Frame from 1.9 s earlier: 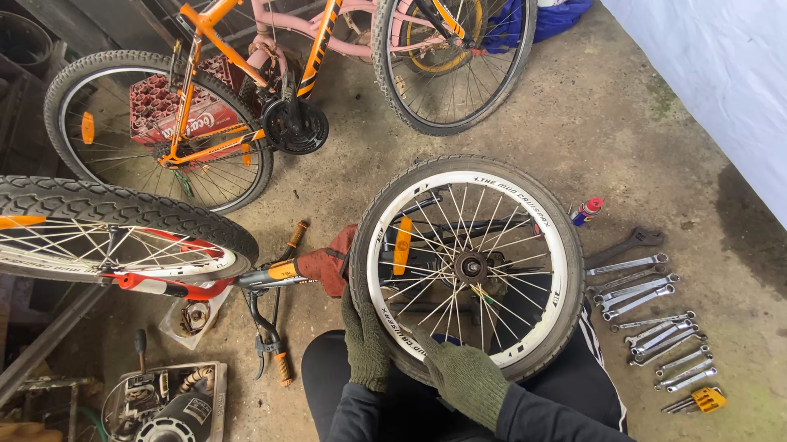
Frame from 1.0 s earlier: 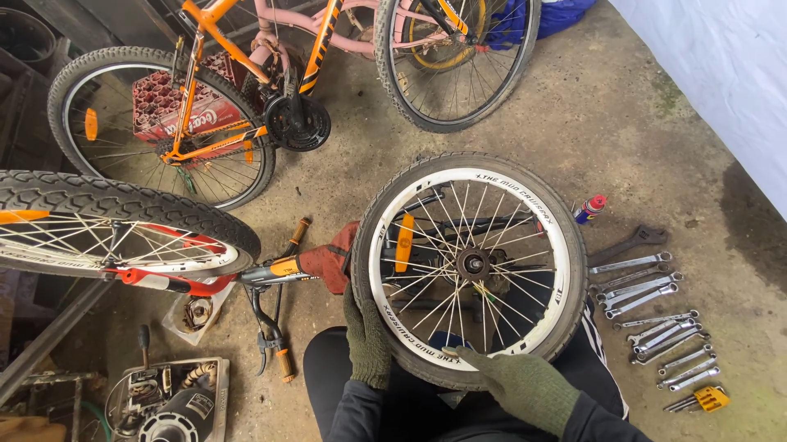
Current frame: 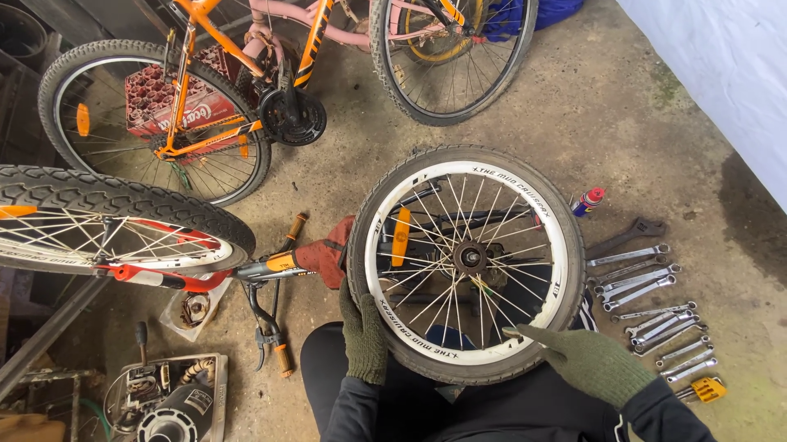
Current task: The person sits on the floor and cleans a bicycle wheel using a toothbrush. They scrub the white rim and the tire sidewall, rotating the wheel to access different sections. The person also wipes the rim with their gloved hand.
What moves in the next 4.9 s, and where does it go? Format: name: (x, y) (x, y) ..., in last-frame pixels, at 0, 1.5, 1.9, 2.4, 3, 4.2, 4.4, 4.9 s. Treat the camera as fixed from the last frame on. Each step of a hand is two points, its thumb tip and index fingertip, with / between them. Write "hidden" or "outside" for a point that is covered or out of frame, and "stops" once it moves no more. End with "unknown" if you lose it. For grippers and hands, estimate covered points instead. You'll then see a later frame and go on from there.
green and white toothbrush: (531, 338) (532, 340) (531, 351) (562, 316) (584, 279) (481, 266) (485, 277) (478, 288)
left hand: (368, 299)/(349, 279) (405, 292)/(393, 267) (403, 291)/(392, 268) (402, 298)/(388, 269) (398, 294)/(392, 268) (394, 296)/(387, 273) stops
right hand: (549, 357)/(521, 327) (544, 353)/(546, 333) (544, 363)/(545, 347) (575, 331)/(584, 335) (584, 292)/(599, 293) (475, 282)/(486, 273) (480, 294)/(488, 288) (478, 311)/(483, 297)

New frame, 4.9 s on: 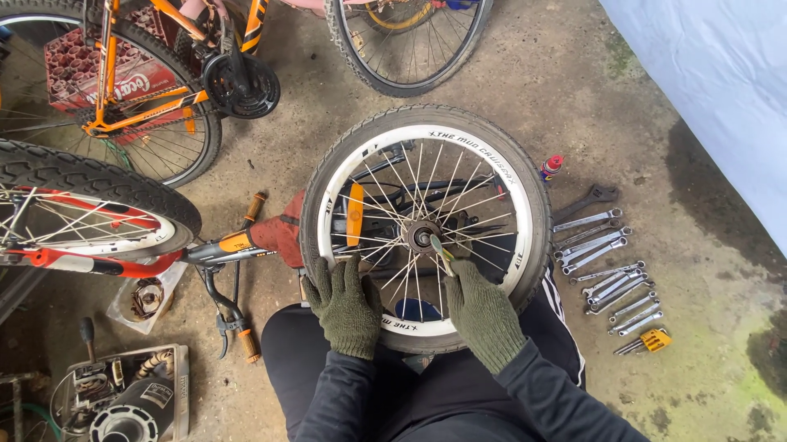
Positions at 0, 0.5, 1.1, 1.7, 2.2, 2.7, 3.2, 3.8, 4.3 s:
green and white toothbrush: (448, 263) (444, 259) (440, 257) (491, 236) (470, 222) (474, 218) (481, 204) (488, 205) (518, 193)
right hand: (449, 285)/(454, 272) (442, 279)/(448, 276) (439, 279)/(448, 272) (509, 253)/(508, 240) (475, 225)/(461, 200) (468, 231)/(468, 212) (471, 199)/(477, 199) (481, 201)/(489, 199) (519, 185)/(533, 186)

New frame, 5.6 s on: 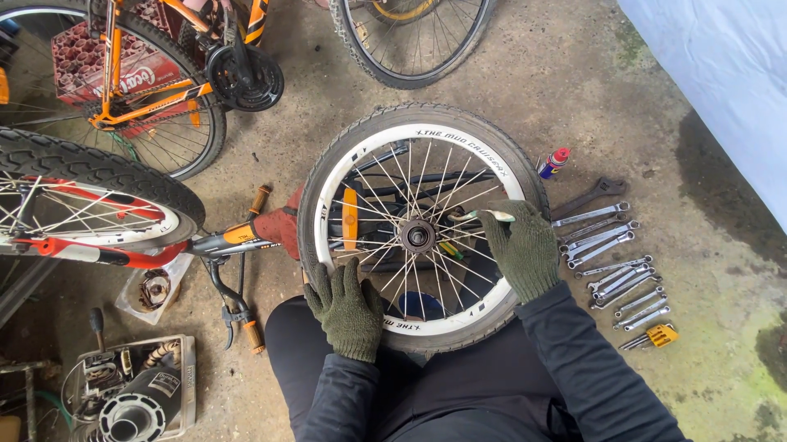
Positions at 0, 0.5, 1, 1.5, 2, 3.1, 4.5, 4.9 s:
green and white toothbrush: (484, 215) (505, 211) (498, 208) (503, 205) (487, 217) (467, 233) (464, 232) (474, 232)
right hand: (487, 219)/(499, 199) (507, 212)/(520, 206) (504, 198)/(517, 195) (506, 201)/(517, 193) (477, 220)/(495, 215) (459, 234)/(476, 237) (455, 230)/(474, 236) (470, 235)/(482, 233)

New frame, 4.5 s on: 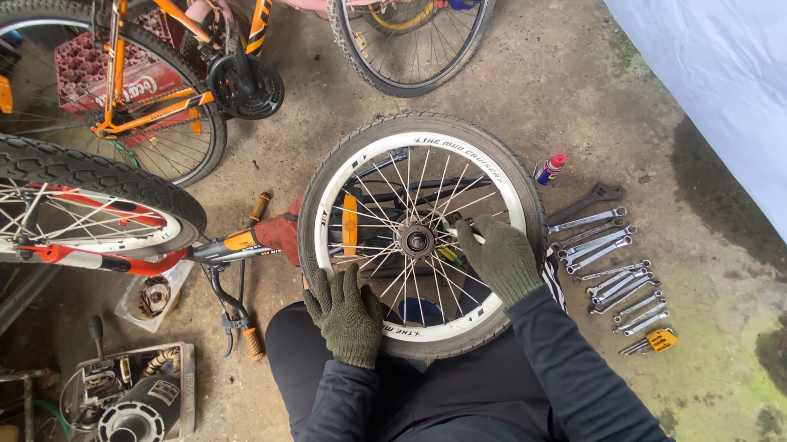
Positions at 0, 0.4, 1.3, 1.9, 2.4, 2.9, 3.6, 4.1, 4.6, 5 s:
green and white toothbrush: (466, 235) (477, 235) (477, 237) (484, 239) (478, 240) (478, 237) (483, 237) (477, 243) (483, 254) (439, 254)
right hand: (458, 232)/(476, 239) (472, 238)/(484, 236) (474, 236)/(487, 243) (479, 236)/(485, 230) (474, 235)/(497, 248) (472, 224)/(483, 234) (485, 216)/(484, 245) (474, 229)/(475, 239) (481, 240)/(474, 244) (449, 274)/(454, 254)

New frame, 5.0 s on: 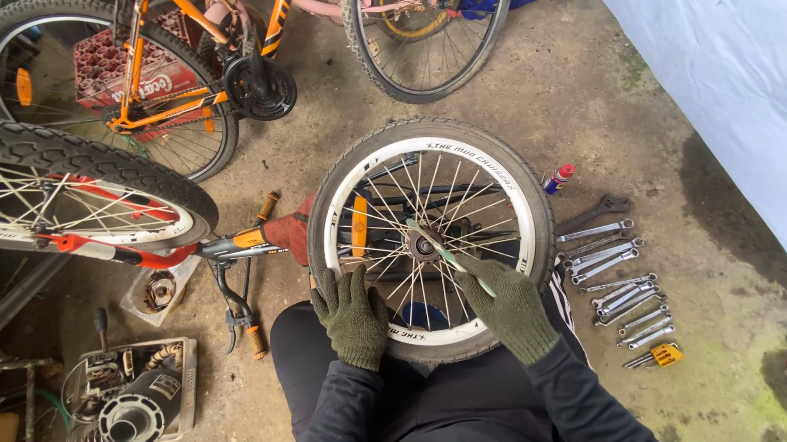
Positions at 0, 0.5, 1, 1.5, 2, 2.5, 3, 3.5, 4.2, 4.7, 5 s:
green and white toothbrush: (449, 255) (457, 262) (456, 272) (456, 276) (450, 268) (447, 261) (450, 268) (456, 281) (453, 276) (450, 268) (450, 263)
right hand: (458, 276)/(464, 256) (478, 296)/(478, 268) (478, 311)/(476, 281) (473, 315)/(474, 289) (460, 306)/(465, 273) (459, 298)/(466, 267) (463, 305)/(472, 274) (471, 320)/(478, 291) (467, 315)/(475, 291) (461, 306)/(473, 273) (463, 297)/(471, 273)

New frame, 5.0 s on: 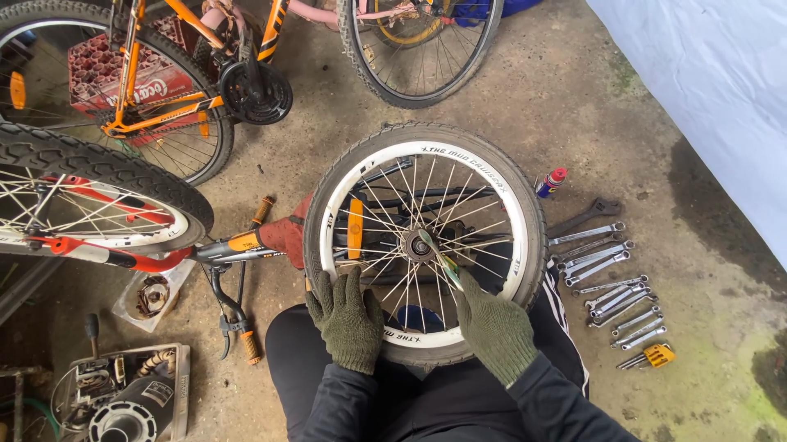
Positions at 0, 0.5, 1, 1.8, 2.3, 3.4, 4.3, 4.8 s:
green and white toothbrush: (444, 263) (450, 279) (444, 266) (442, 266) (441, 261) (446, 273) (443, 265) (444, 267)
right hand: (457, 297)/(465, 273) (464, 318)/(471, 289) (454, 305)/(466, 273) (451, 304)/(462, 276) (451, 295)/(462, 268) (457, 309)/(467, 290) (451, 298)/(462, 273) (454, 303)/(466, 281)

